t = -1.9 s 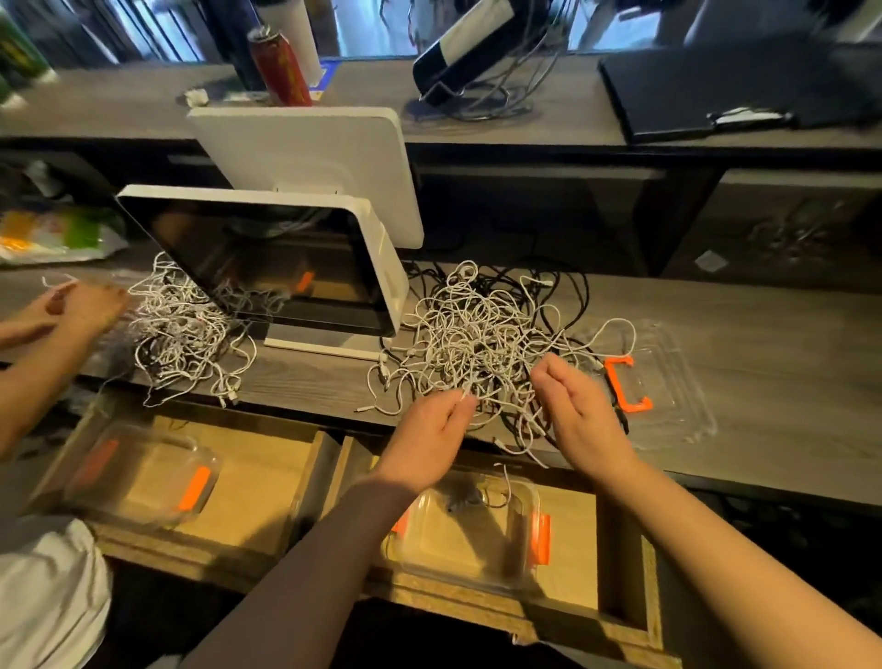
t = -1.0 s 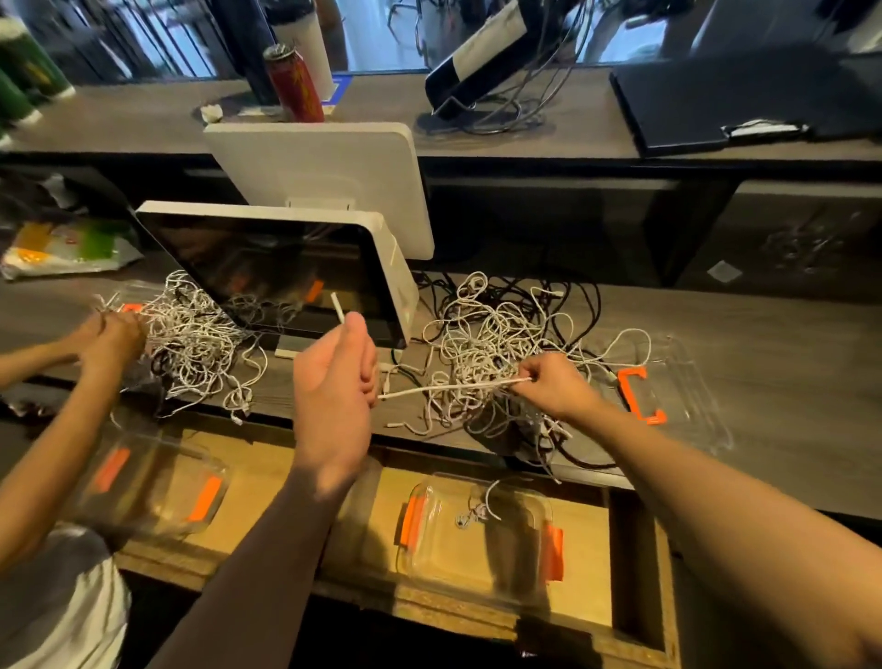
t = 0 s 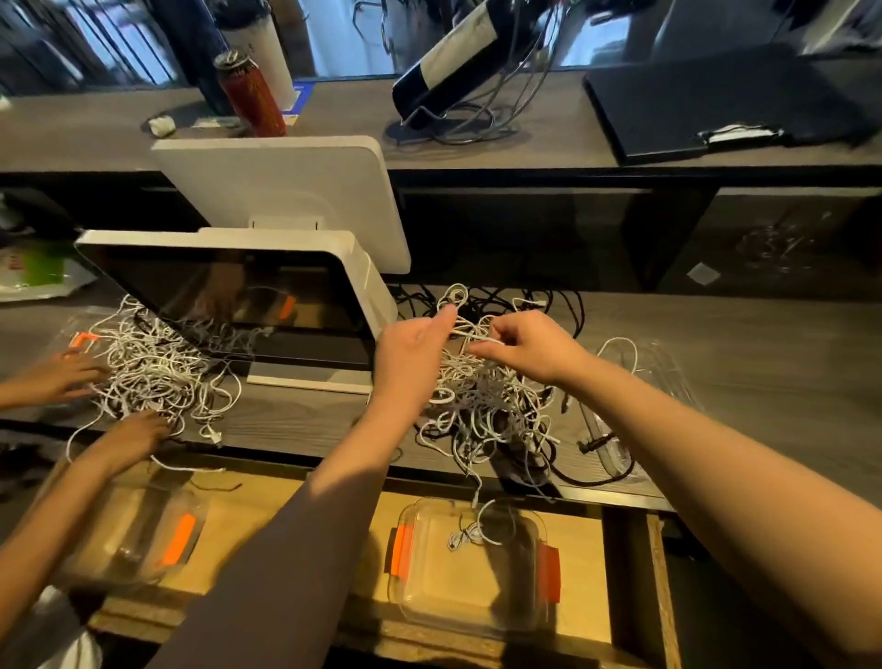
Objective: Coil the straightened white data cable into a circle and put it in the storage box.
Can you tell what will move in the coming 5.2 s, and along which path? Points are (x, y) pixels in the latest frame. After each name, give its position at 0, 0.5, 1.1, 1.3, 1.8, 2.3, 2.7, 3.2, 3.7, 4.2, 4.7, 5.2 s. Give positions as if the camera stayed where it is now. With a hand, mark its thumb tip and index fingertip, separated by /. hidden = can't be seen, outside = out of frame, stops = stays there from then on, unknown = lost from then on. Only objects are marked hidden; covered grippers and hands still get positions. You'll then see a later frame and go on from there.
white data cable: (469, 335) (472, 339) (500, 355) (498, 352) (437, 319) (410, 338) (500, 345) (516, 342) (415, 356) (431, 348) (473, 342) (509, 437)
left hand: (448, 304)/(429, 352) (397, 298)/(382, 338) (505, 339)/(485, 359) (502, 345)/(479, 375) (373, 305)/(359, 336) (329, 325)/(326, 344) (497, 350)/(467, 318) (492, 347)/(483, 376) (383, 316)/(383, 343) (355, 323)/(360, 331) (505, 340)/(510, 338) (483, 311)/(485, 327)
right hand: (469, 347)/(503, 355) (565, 297)/(582, 316) (504, 343)/(509, 350) (500, 344)/(515, 347) (524, 339)/(524, 351) (563, 321)/(547, 339) (530, 315)/(515, 333) (551, 317)/(550, 328) (558, 316)/(551, 348) (572, 290)/(582, 314) (489, 318)/(496, 336) (549, 343)/(556, 328)

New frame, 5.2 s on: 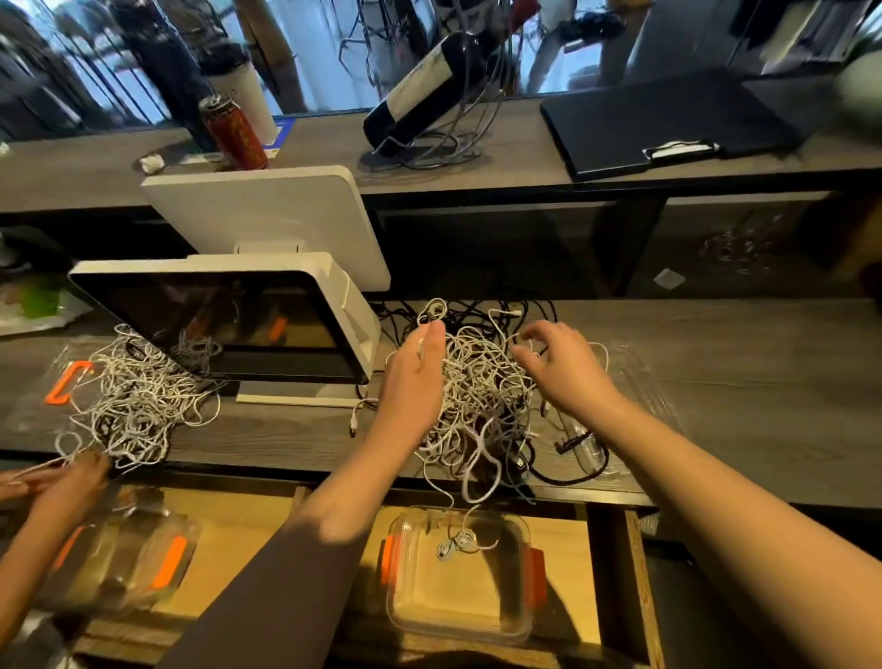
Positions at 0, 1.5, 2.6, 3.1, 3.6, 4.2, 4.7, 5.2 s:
white data cable: (475, 435) (489, 340) (493, 399) (485, 407) (482, 426) (471, 404) (455, 464) (495, 464)
left hand: (441, 317)/(448, 333) (489, 342)/(482, 316) (486, 380)/(482, 408) (483, 373)/(487, 410) (444, 345)/(440, 393) (440, 337)/(496, 348) (442, 342)/(490, 351) (512, 400)/(510, 471)
right hand: (509, 345)/(518, 332) (512, 323)/(496, 353) (543, 390)/(545, 412) (497, 411)/(491, 437) (492, 420)/(491, 471) (496, 429)/(496, 474) (452, 483)/(465, 532) (490, 469)/(504, 475)

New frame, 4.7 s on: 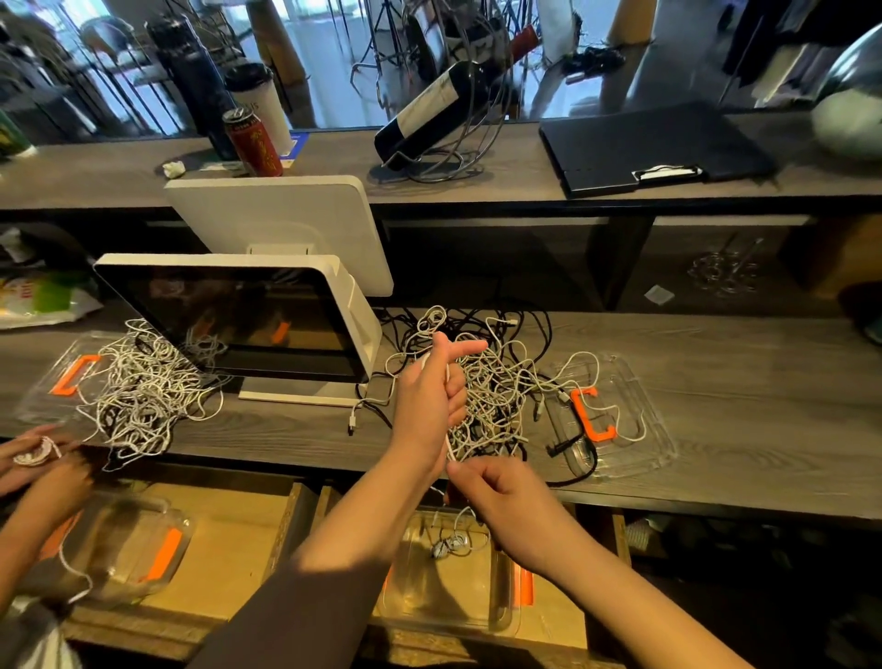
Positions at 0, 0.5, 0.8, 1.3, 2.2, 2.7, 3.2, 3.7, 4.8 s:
white data cable: (449, 444) (486, 447) (511, 454) (473, 456) (485, 468) (500, 471) (495, 428) (481, 421) (483, 436)
left hand: (441, 331)/(485, 342) (503, 390)/(500, 456) (537, 468)/(541, 503) (481, 402)/(512, 424) (493, 399)/(522, 423) (539, 511)/(554, 521) (503, 413)/(531, 435) (476, 384)/(508, 378) (476, 383)/(518, 437)
right hand: (445, 462)/(456, 508) (482, 449)/(494, 456) (523, 404)/(549, 422) (504, 456)/(511, 469) (493, 422)/(492, 417) (508, 405)/(510, 405) (519, 409)/(519, 412) (507, 429)/(504, 448) (472, 447)/(468, 460)

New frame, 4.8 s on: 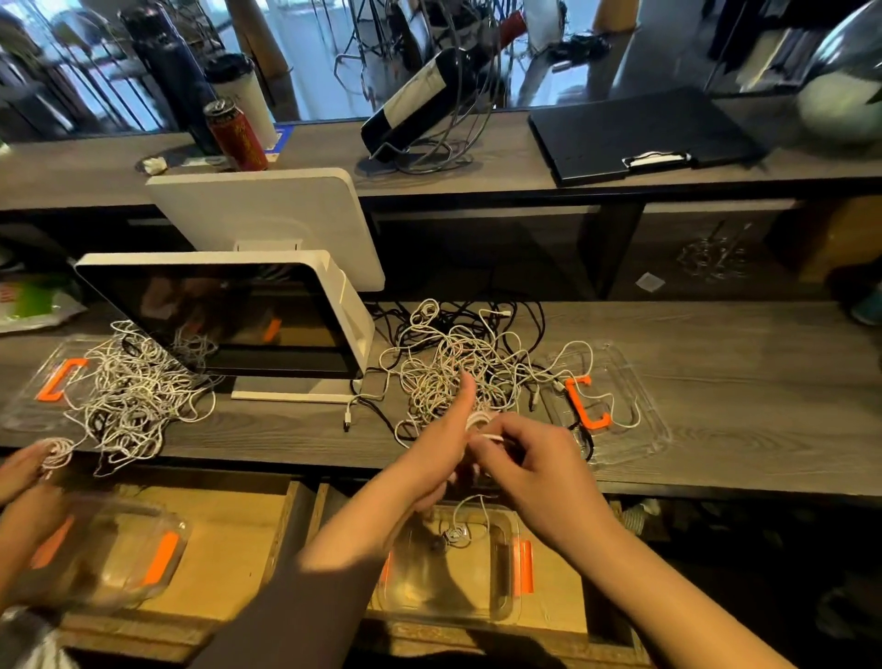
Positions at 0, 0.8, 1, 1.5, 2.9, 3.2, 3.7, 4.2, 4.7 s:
white data cable: (481, 428) (480, 434) (467, 426) (469, 418) (453, 471) (477, 441) (488, 462) (460, 412) (434, 405)
left hand: (472, 375)/(515, 427) (498, 417)/(532, 438) (483, 397)/(517, 403) (461, 369)/(506, 370) (447, 351)/(484, 384) (479, 376)/(519, 437) (523, 484)/(539, 506) (467, 380)/(502, 387) (417, 347)/(460, 347)
right hand: (470, 439)/(467, 452) (519, 408)/(539, 418) (520, 412)/(535, 430) (491, 432)/(489, 456) (454, 487)/(439, 499) (471, 461)/(451, 465) (506, 421)/(518, 423) (515, 417)/(517, 434) (455, 460)/(448, 480)

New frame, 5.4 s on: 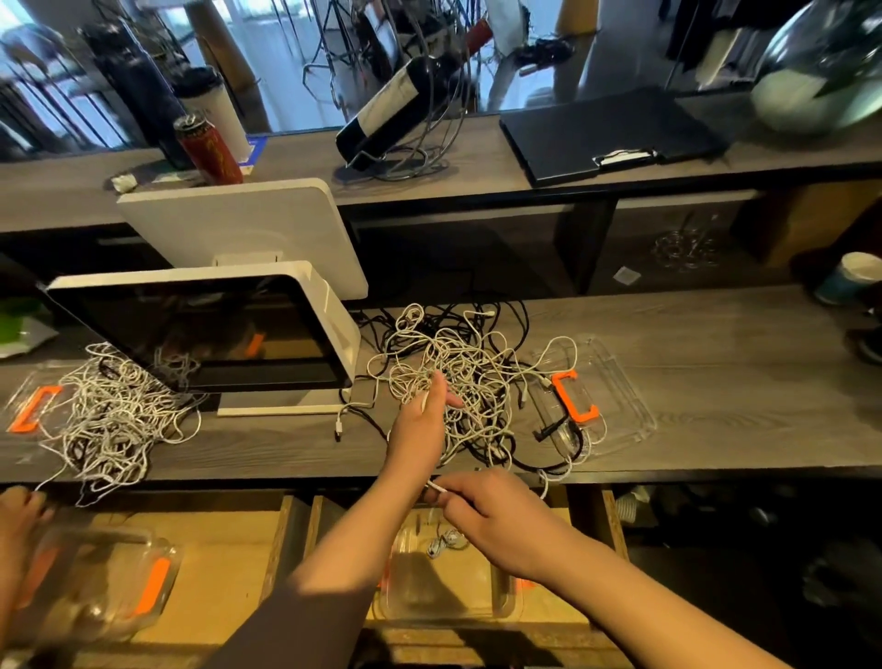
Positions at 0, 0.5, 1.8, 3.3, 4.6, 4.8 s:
white data cable: (433, 480) (482, 460) (438, 437) (414, 524) (358, 473) (362, 466)
left hand: (438, 366)/(468, 405) (472, 400)/(511, 454) (416, 387)/(471, 398) (437, 532)/(462, 592) (342, 411)/(381, 420) (348, 417)/(380, 421)
right hand: (439, 495)/(435, 513) (477, 419)/(500, 416) (478, 462)/(472, 479) (428, 469)/(442, 478) (362, 541)/(369, 572) (394, 522)/(395, 558)

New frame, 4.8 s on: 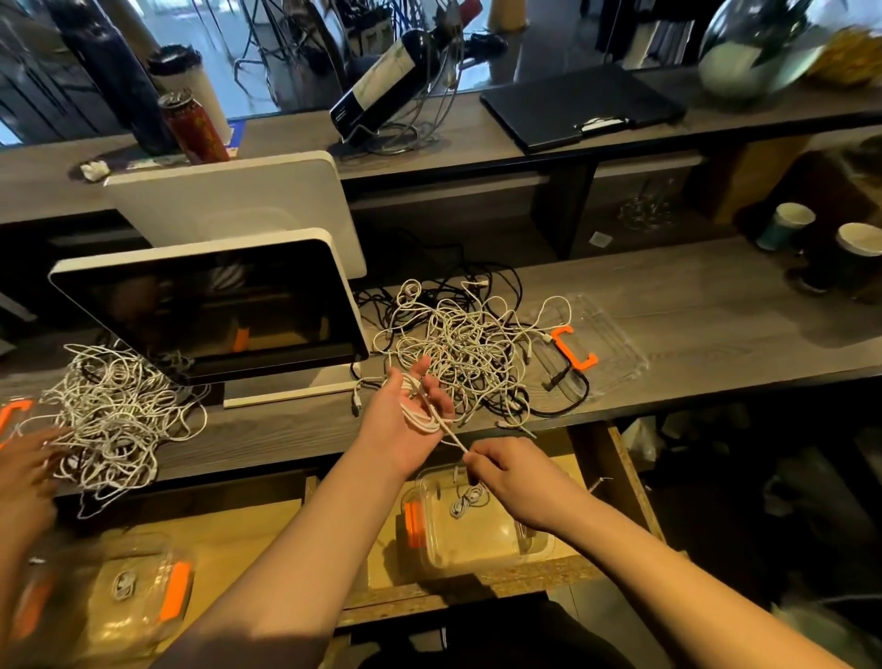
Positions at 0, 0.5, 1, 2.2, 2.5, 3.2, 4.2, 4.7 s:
white data cable: (423, 407) (471, 400) (488, 398) (488, 427) (473, 393) (494, 434) (474, 414) (486, 427)
left hand: (400, 367)/(434, 365) (457, 349)/(504, 352) (469, 355)/(484, 357) (490, 383)/(490, 423) (462, 350)/(465, 386) (495, 388)/(478, 428) (459, 386)/(443, 415) (478, 373)/(465, 425)
right hand: (463, 452)/(470, 482) (469, 412)/(456, 408) (486, 397)/(483, 408) (507, 382)/(488, 418) (473, 429)/(467, 453) (495, 412)/(505, 410) (457, 441)/(468, 458) (488, 393)/(498, 407)

